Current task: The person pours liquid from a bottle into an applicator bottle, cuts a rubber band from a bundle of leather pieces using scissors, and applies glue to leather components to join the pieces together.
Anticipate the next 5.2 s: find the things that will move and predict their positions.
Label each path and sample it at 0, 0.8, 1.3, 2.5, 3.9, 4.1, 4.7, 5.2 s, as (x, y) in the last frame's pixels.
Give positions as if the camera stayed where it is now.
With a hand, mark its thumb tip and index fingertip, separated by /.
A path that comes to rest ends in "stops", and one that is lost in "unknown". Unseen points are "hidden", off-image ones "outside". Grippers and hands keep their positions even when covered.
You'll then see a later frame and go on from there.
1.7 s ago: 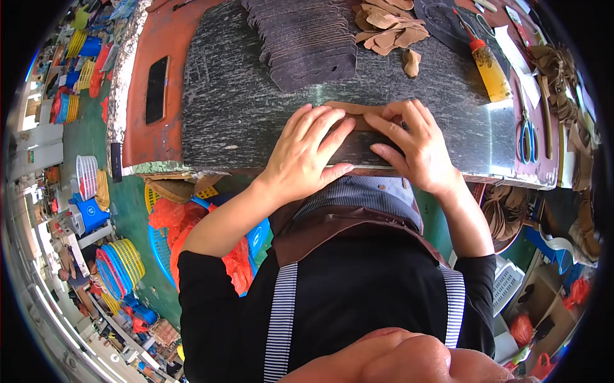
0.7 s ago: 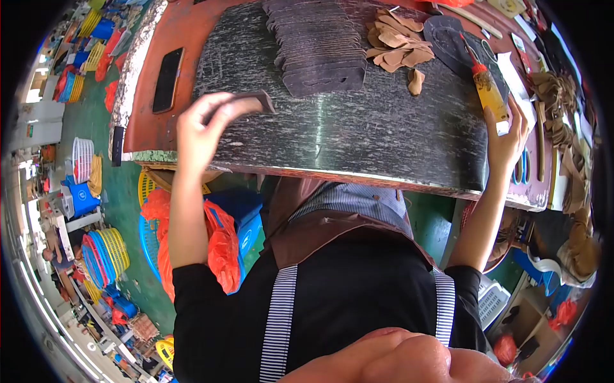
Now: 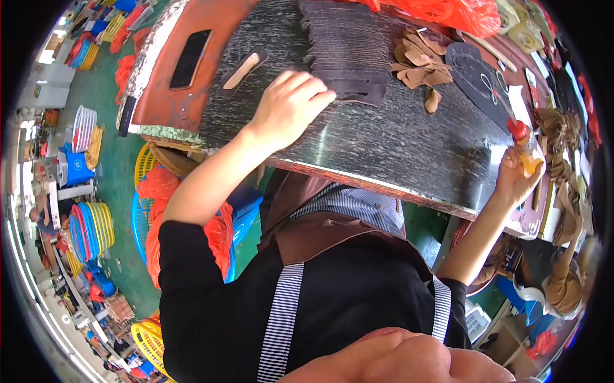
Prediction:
yellow glue bottle with red nozzle: (526, 148) (439, 141) (437, 142) (474, 167) (459, 155) (450, 154) (470, 164) (485, 175)
dark leather piece with brown face: (345, 93) (375, 138) (374, 140) (388, 136) (382, 137) (382, 136) (385, 137) (387, 138)
left hand: (322, 105)/(330, 96) (357, 164)/(367, 149) (358, 166)/(366, 149) (377, 189)/(393, 148) (370, 185)/(383, 150) (370, 186)/(383, 151) unknown
right hand: (542, 166)/(533, 145) (424, 152)/(461, 121) (421, 152)/(458, 120) (468, 172)/(497, 152) (447, 161)/(483, 140) (435, 161)/(473, 136) (458, 168)/(492, 151) (489, 179)/(507, 159)

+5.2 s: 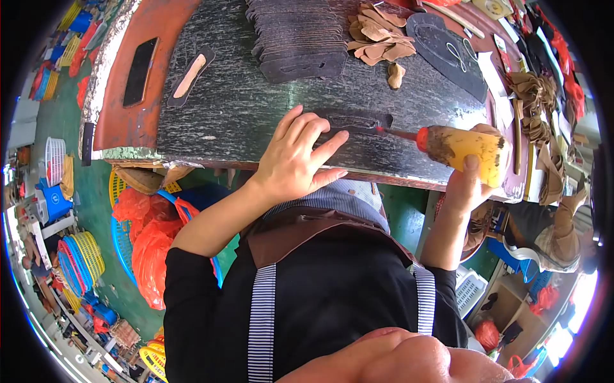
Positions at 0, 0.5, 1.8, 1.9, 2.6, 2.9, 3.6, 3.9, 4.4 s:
yellow glue bottle with red nozzle: (462, 150) (466, 98) stops
dark leather piece with brown face: (350, 122) (353, 121) (349, 128) (349, 128) (354, 130) (356, 115) (328, 128) (321, 129) (185, 57)
small tan leather strip: hidden hidden (353, 109) (355, 115) (357, 122) (354, 124) (268, 84) (232, 72) (183, 60)
left hand: (343, 173)/(344, 136) (338, 171)/(345, 135) (329, 103)/(326, 103) (329, 109)/(324, 109) (331, 115)/(318, 113) (328, 120)/(326, 108) (312, 152)/(324, 139) (314, 151)/(323, 141) (159, 78)/(167, 63)
right hand: (467, 154)/(485, 130) (465, 103)/(477, 105) (380, 112)/(384, 110) (381, 113)/(386, 113) (384, 123)/(393, 119) (383, 130)/(391, 117) (323, 192)/(329, 121) (326, 187)/(344, 114) (365, 151)/(382, 97)

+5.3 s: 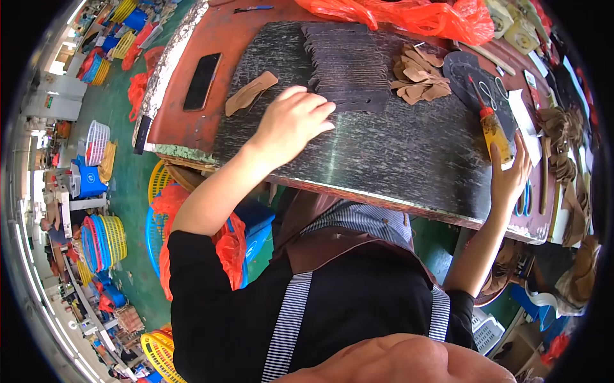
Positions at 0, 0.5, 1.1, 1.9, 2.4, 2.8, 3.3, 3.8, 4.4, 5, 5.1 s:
yellow glue bottle with red nozzle: (496, 137) (506, 136) (524, 169) (441, 145) (438, 147) (445, 151) (460, 159) (476, 167) (462, 157) (471, 162) (475, 165)
dark leather piece with brown face: (353, 101) (355, 107) (355, 132) (380, 148) (377, 148) (380, 148) (386, 149) stops
left hand: (328, 126)/(331, 105) (323, 120)/(331, 107) (331, 145)/(339, 135) (368, 181)/(376, 160) (368, 182)/(377, 160) (368, 184)/(376, 160) (377, 194)/(388, 160) (383, 200)/(390, 160) stops
right hand: (496, 144)/(517, 134) (506, 146)/(514, 143) (541, 180)/(538, 166) (417, 149)/(445, 127) (410, 151)/(439, 124) (420, 155)/(450, 129) (438, 161)/(468, 137) (463, 167)/(487, 145) (454, 155)/(474, 135) (452, 160)/(481, 139) (457, 161)/(486, 143)

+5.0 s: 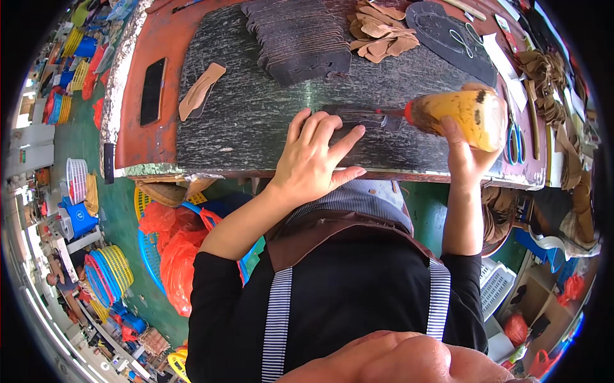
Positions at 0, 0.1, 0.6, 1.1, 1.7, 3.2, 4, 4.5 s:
yellow glue bottle with red nozzle: (456, 116) (461, 118) (482, 126) (474, 93) (473, 91) (481, 94) stops
small tan leather strip: hidden hidden hidden hidden hidden (411, 88) (365, 120) (365, 117)
left hand: (361, 172)/(364, 129) (362, 172)/(364, 130) (366, 157)/(360, 121) (393, 43)/(395, 29) (389, 31)/(388, 18) (407, 80)/(405, 75) (340, 116)/(331, 118) (338, 114)/(335, 108)
right hand: (434, 118)/(465, 90) (441, 118)/(471, 93) (481, 127)/(509, 108) (478, 100)/(492, 105) (463, 94)/(471, 86) (403, 93)/(407, 67) (386, 123)/(398, 121) (393, 119)/(401, 105)

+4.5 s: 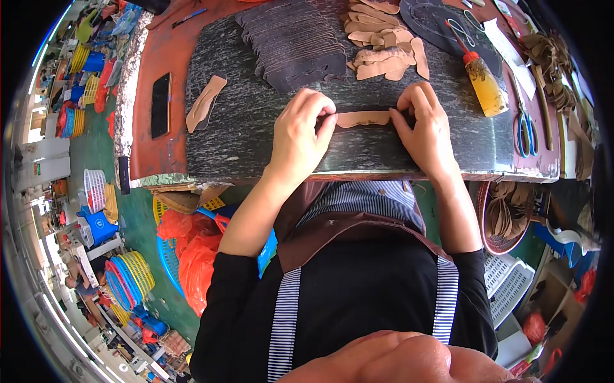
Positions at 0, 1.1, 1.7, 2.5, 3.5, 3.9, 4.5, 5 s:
yellow glue bottle with red nozzle: (485, 84) (485, 84) (485, 84) (485, 84) (489, 85) (500, 88) (483, 102) (419, 105)
dark leather piece with brown face: (361, 110) (323, 116) (175, 78) (211, 99) (207, 107) stops
small tan leather strip: (363, 119) (320, 113) (258, 104) (209, 101) (206, 108) stops
dark leather piece: hidden (303, 75) (303, 75) (303, 75) (303, 75) (307, 74) (341, 130) (351, 122)
left hand: (336, 118)/(332, 112) (291, 108)/(303, 102) (170, 112)/(173, 96) (217, 101)/(193, 73) (337, 106)/(327, 102) (281, 101)/(285, 82) (309, 150)/(320, 138) (340, 163)/(342, 139)
right hand: (394, 118)/(400, 103) (376, 144)/(390, 93) (371, 147)/(383, 105) (372, 147)/(382, 110) (490, 95)/(505, 87) (525, 101)/(517, 86) (505, 103)/(498, 77) (404, 111)/(427, 70)

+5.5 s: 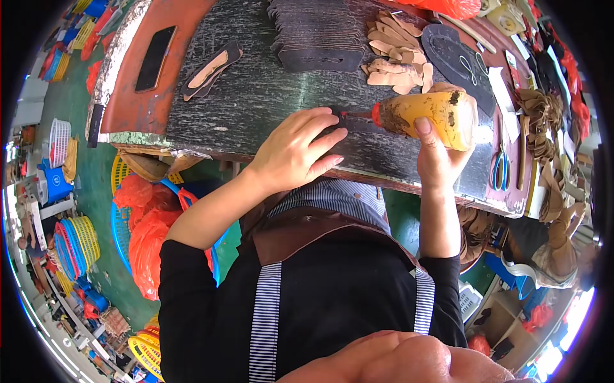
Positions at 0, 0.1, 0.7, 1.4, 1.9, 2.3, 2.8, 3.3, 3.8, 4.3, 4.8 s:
yellow glue bottle with red nozzle: (426, 117) (428, 122) (445, 133) (464, 145) (463, 143) (430, 121) (448, 136) (471, 144) (485, 124) stops
dark leather piece: (353, 120) (354, 118) (360, 119) (366, 121) (365, 121) (363, 121) (363, 122) (365, 123) (372, 122) stops
small tan leather strip: (427, 78) (427, 78) (427, 78) (427, 78) (427, 78) (427, 78) (427, 78) (427, 78) (430, 87) (428, 106) (369, 122)
left hand: (336, 160)/(343, 135) (336, 159)/(343, 134) (341, 165)/(346, 135) (356, 179)/(373, 133) (355, 178)/(371, 133) (353, 175)/(367, 134) (353, 176)/(366, 134) (356, 176)/(367, 134) (428, 86)/(433, 84) (433, 115)/(431, 100) (353, 116)/(339, 112)
right hand: (405, 118)/(437, 91) (407, 125)/(436, 93) (430, 135)/(457, 110) (453, 144)/(481, 123) (467, 143)/(482, 120) (412, 121)/(444, 94) (432, 133)/(464, 113) (459, 140)/(488, 125) (484, 132)/(496, 140) (439, 110)/(446, 110) (389, 121)/(400, 125)

